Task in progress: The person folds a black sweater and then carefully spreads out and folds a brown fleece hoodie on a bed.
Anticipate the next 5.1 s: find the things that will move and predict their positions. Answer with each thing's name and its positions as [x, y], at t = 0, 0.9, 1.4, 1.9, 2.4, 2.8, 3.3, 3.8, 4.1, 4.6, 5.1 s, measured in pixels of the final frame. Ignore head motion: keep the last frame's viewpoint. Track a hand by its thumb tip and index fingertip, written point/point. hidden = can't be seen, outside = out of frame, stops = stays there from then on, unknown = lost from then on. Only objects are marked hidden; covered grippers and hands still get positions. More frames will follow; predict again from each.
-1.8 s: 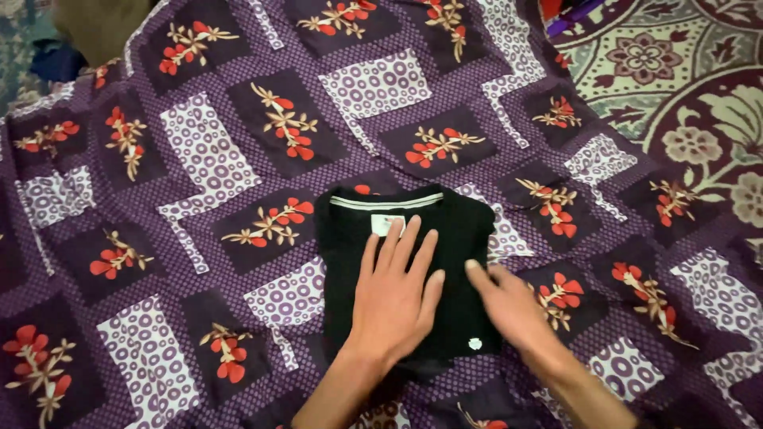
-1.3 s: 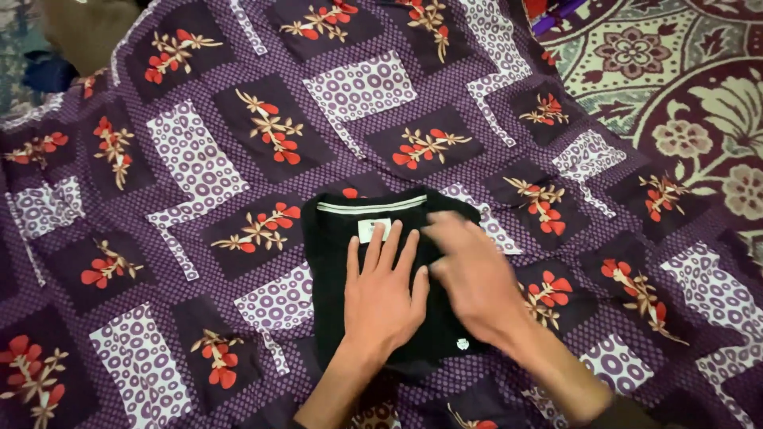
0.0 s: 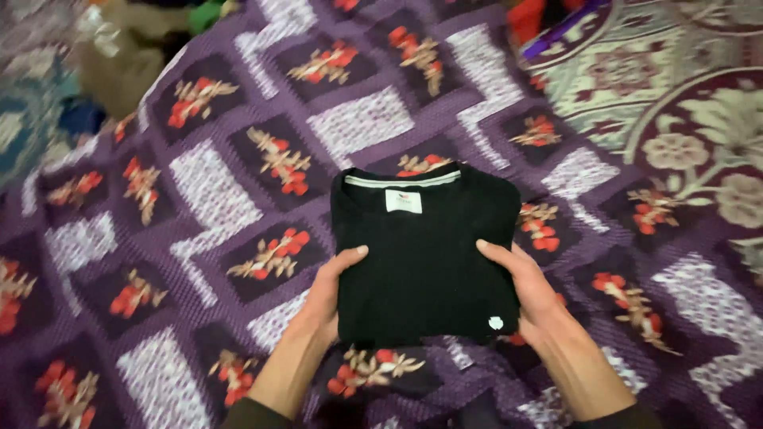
black sweater: [426, 254] outside outside outside stops
left hand: [379, 251]/[385, 249] outside outside outside outside [132, 38]/outside [100, 78]/[87, 57] [106, 123]/[96, 112] [110, 124]/[96, 117] [115, 117]/[108, 110] [115, 120]/[102, 108]
right hand: [473, 238]/[470, 231] outside outside outside outside outside [97, 15]/[99, 1] [154, 84]/[192, 78] [169, 72]/[172, 73] [153, 62]/[186, 73] [164, 80]/[170, 77]

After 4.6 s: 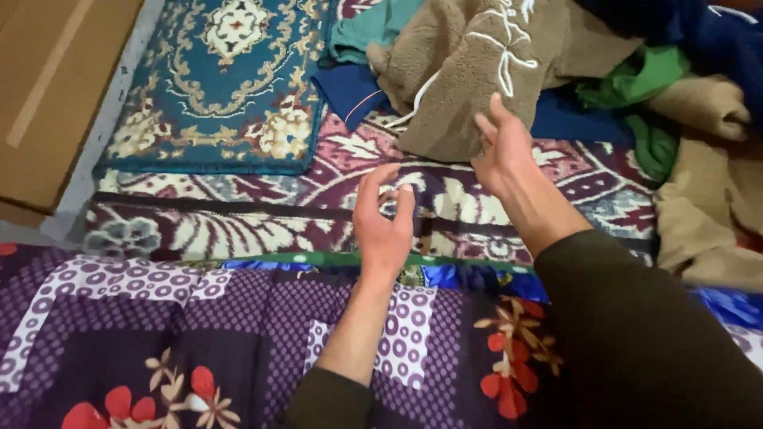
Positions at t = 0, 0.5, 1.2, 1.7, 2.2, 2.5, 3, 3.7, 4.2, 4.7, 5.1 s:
brown fleece hoodie: [479, 72] [479, 72] [479, 87] [627, 212] hidden hidden hidden hidden hidden hidden hidden
left hand: [404, 186]/[399, 164] [398, 185]/[398, 160] [404, 191]/[402, 170] [462, 228]/[452, 207] unknown
right hand: [495, 94]/[504, 114] [474, 111]/[478, 104] [461, 113]/[474, 125] [584, 291]/[578, 252] unknown

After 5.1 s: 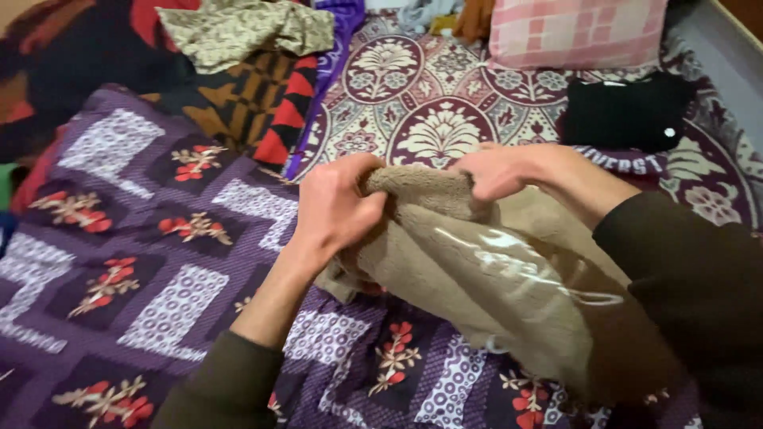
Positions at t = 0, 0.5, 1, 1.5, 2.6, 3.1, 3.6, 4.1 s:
brown fleece hoodie: [495, 262] [326, 79] [307, 277] [314, 291] [271, 295] [274, 308] [343, 297] [386, 294]
left hand: [375, 194]/[382, 171] outside [301, 380]/[297, 341] [311, 418]/[314, 396] [311, 301]/[286, 274] [296, 306]/[268, 276] [307, 311]/[295, 291] [309, 245]/[284, 216]
right hand: [473, 206]/[452, 197] outside [480, 324]/[452, 281] [466, 309]/[451, 301] [253, 185]/[259, 190] [230, 243]/[246, 268] [404, 179]/[414, 194] [457, 220]/[464, 211]

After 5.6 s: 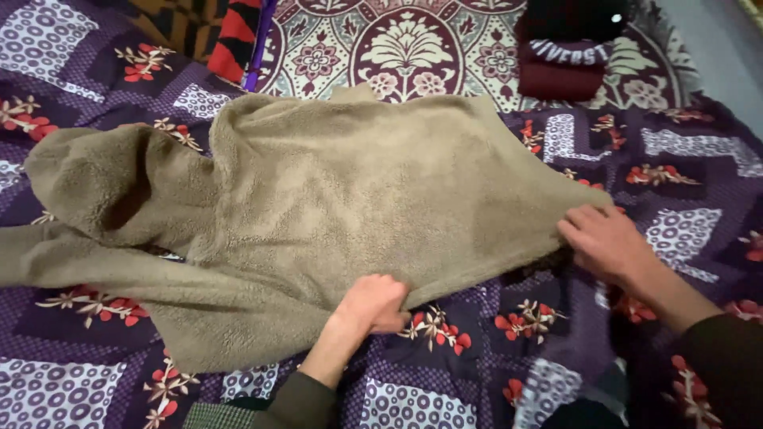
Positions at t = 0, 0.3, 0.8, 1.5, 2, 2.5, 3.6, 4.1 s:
brown fleece hoodie: [340, 209] [347, 218] [378, 203] [373, 201] [359, 199] stops
left hand: [404, 313]/[393, 307] [427, 328]/[412, 317] [395, 160]/[393, 159] [392, 157]/[382, 142] [392, 157]/[384, 145] [304, 149]/[298, 126] [315, 160]/[302, 143] [339, 174]/[333, 160]
right hand: [581, 251]/[567, 232] [560, 257]/[561, 249] [476, 148]/[477, 138] [504, 107]/[507, 109] [449, 136]/[455, 120] [393, 149]/[394, 137] [331, 157]/[324, 138] [333, 156]/[325, 141]

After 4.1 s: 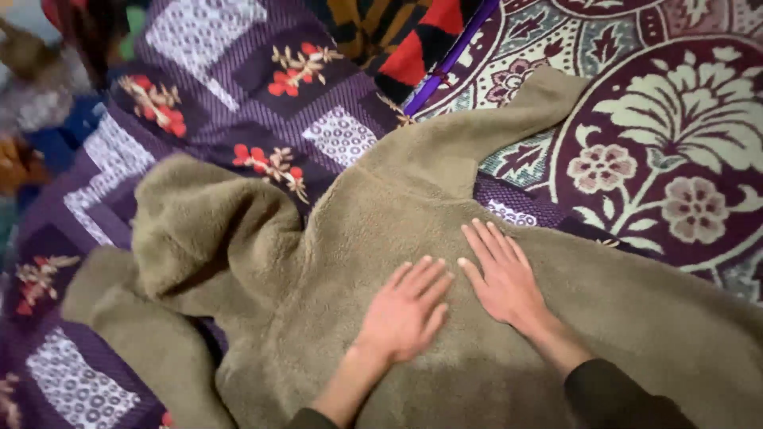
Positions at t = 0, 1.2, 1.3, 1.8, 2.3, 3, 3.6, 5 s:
brown fleece hoodie: [459, 322] [459, 322] [459, 322] [454, 322] [398, 393] [447, 369] [467, 324] [392, 397]
left hand: [447, 310]/[454, 276] [127, 343]/[98, 329] [143, 387]/[154, 361] [137, 329]/[167, 327] outside outside outside outside
right hand: [461, 261]/[463, 229] [286, 389]/[289, 339] outside/[257, 408] outside/[258, 428] outside outside outside outside

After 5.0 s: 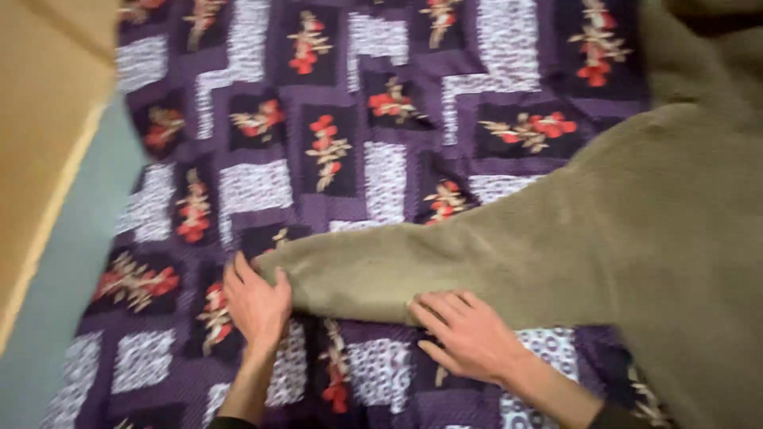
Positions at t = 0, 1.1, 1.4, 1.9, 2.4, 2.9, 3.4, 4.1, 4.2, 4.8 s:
brown fleece hoodie: [691, 268] [747, 305] stops
left hand: [279, 272]/[238, 256] [545, 278]/[543, 241] [389, 257]/[371, 229] [318, 296]/[301, 264] [565, 277]/[586, 246] [641, 189]/[646, 147] outside outside outside outside
right hand: [419, 346]/[412, 308] [547, 244]/[555, 209] [535, 244]/[546, 207] [457, 278]/[463, 237] [601, 241]/[593, 220] [720, 275]/outside [707, 275]/[748, 250] outside outside outside

